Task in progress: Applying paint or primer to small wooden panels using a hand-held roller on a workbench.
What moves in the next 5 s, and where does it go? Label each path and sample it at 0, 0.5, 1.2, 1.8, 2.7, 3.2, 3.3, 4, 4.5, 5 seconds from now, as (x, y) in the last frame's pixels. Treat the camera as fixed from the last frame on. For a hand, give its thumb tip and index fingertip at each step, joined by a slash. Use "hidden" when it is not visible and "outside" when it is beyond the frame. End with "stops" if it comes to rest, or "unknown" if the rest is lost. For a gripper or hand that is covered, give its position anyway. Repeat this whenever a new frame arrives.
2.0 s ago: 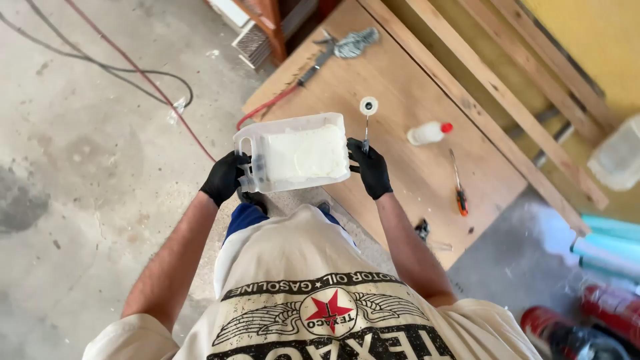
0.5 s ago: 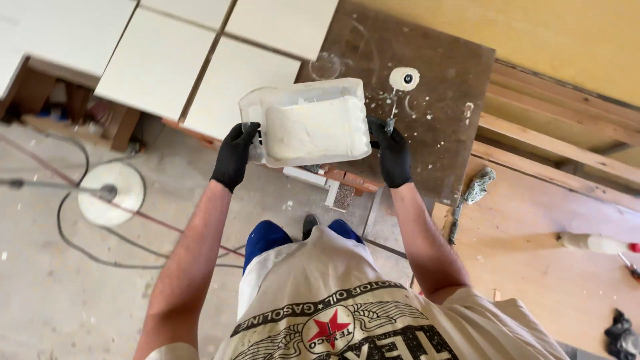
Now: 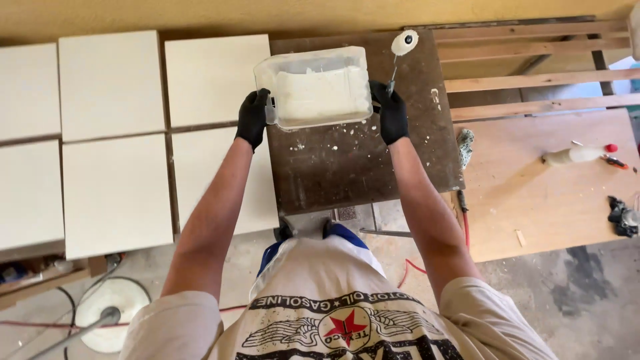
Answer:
translucent plastic jug paint tray: (314, 89) (317, 56) (316, 47) stops
small paint roller: (404, 44) (394, 10) (396, 31) (291, 137) (284, 189) (384, 203) (429, 207) (502, 176) (503, 183) (503, 183)
small white wooden panel: (224, 182) (224, 182) (224, 182) (229, 176) (224, 174) (288, 170) (320, 170) (398, 158) (395, 157) (396, 152)
left hand: (268, 87)/(269, 92) (273, 54)/(273, 62) (251, 68)/(245, 67) (261, 180)/(232, 153) (207, 159)/(186, 147) (248, 160)/(243, 148) (279, 164)/(273, 149) (379, 155)/(371, 142) (425, 147)/(422, 111) (426, 217)/(437, 189)
right hand: (376, 85)/(371, 81) (374, 46)/(368, 47) (381, 60)/(386, 62) (280, 166)/(283, 172) (262, 222)/(275, 217) (343, 225)/(347, 228) (374, 224)/(381, 226) (453, 191)/(460, 199) (449, 189)/(453, 194) (451, 189)/(453, 193)

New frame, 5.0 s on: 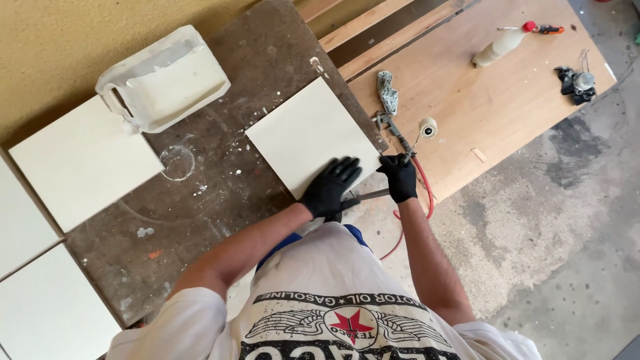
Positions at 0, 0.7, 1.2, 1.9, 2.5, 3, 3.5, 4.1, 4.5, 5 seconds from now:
small paint roller: (427, 129) (425, 126) (423, 121) (199, 102) (187, 68) (167, 49) (165, 51) (172, 49) (172, 51) (174, 56)
left hand: (360, 204)/(361, 169) (371, 150)/(361, 114) (292, 184)/(271, 154) (166, 152)/(157, 145) (153, 118)/(134, 108) (151, 124)/(125, 111) (153, 121)/(130, 108) stops
right hand: (380, 157)/(385, 159) (379, 156)/(385, 159) (383, 153)/(392, 161) (244, 139)/(237, 129) (218, 97)/(215, 89) (190, 72)/(185, 57) (190, 73)/(187, 60) (193, 71)/(190, 58) (195, 73)/(191, 60) (195, 76)/(191, 63)

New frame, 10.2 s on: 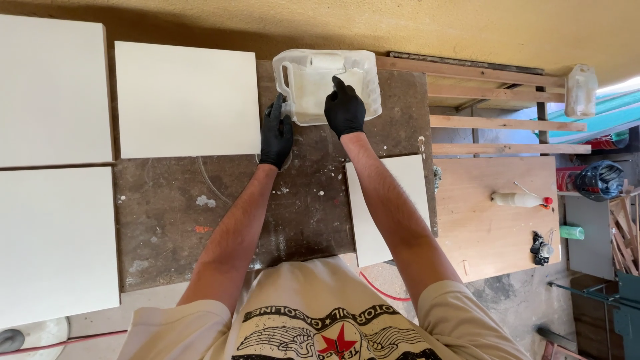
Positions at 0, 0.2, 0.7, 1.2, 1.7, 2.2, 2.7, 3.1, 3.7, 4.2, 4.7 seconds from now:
small paint roller: (327, 62) (323, 68) (327, 62) (327, 67) (326, 65) (326, 60) (326, 66) (327, 60) (326, 61) (325, 68) (359, 87)
right hand: (333, 92)/(334, 77) (331, 94)/(332, 81) (334, 91)/(334, 78) (333, 93)/(333, 81) (332, 93)/(332, 80) (332, 91)/(333, 77) (332, 94)/(332, 81) (331, 90)/(332, 76) (331, 90)/(332, 76) (331, 94)/(331, 81) (369, 121)/(366, 108)

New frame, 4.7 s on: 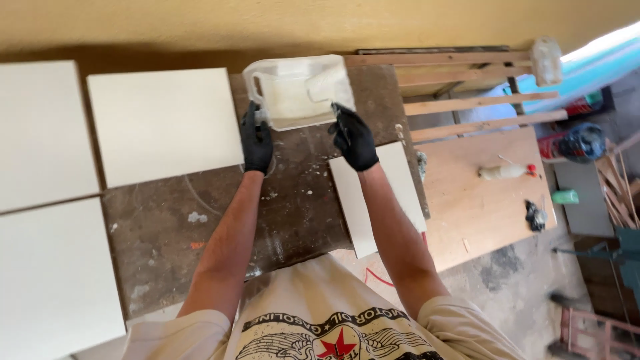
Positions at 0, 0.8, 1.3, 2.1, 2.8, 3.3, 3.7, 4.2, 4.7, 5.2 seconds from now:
translucent plastic jug paint tray: (299, 92) (306, 111) stops
small paint roller: (326, 85) (404, 196) (383, 195) (355, 162) (348, 161) (360, 211) (379, 233) (383, 237) (379, 245) (409, 227)
left hand: (259, 120)/(250, 98) (293, 168)/(280, 149) (314, 219)/(313, 205) (313, 217)/(313, 205) (313, 217)/(315, 204) (314, 217)/(315, 204) (301, 216)/(300, 201) (297, 224)/(294, 210) (298, 225)/(295, 212) (302, 225)/(299, 212)
right hand: (341, 116)/(336, 104) (416, 236)/(410, 224) (392, 220)/(388, 213) (360, 193)/(359, 186) (354, 191)/(352, 185) (367, 237)/(368, 225) (394, 255)/(388, 251) (412, 237)/(401, 236) (409, 242)/(395, 243) (439, 224)/(425, 223)

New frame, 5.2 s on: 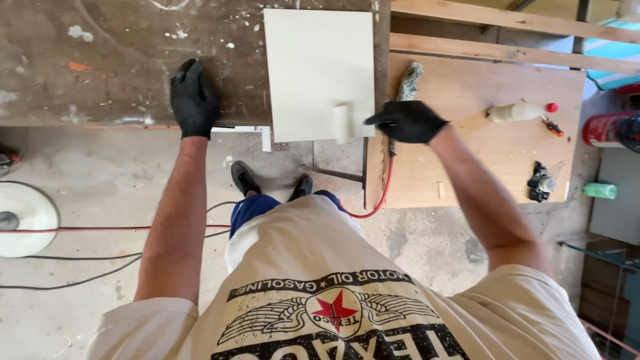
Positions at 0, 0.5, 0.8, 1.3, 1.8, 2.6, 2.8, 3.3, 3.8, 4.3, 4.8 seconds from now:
small paint roller: (342, 123) (373, 124) (364, 123) (316, 128) (390, 126) (364, 21) (366, 98) (361, 35) (314, 8) (359, 15) outside
right hand: (379, 127)/(363, 122) (404, 127)/(393, 123) (398, 126)/(387, 124) (351, 133)/(341, 131) (401, 163)/(398, 157) (371, 53)/(366, 44) (371, 129)/(370, 124) (372, 69)/(372, 68) (353, 11)/(339, 10) (393, 18)/(381, 16) (337, 33)/(326, 17)

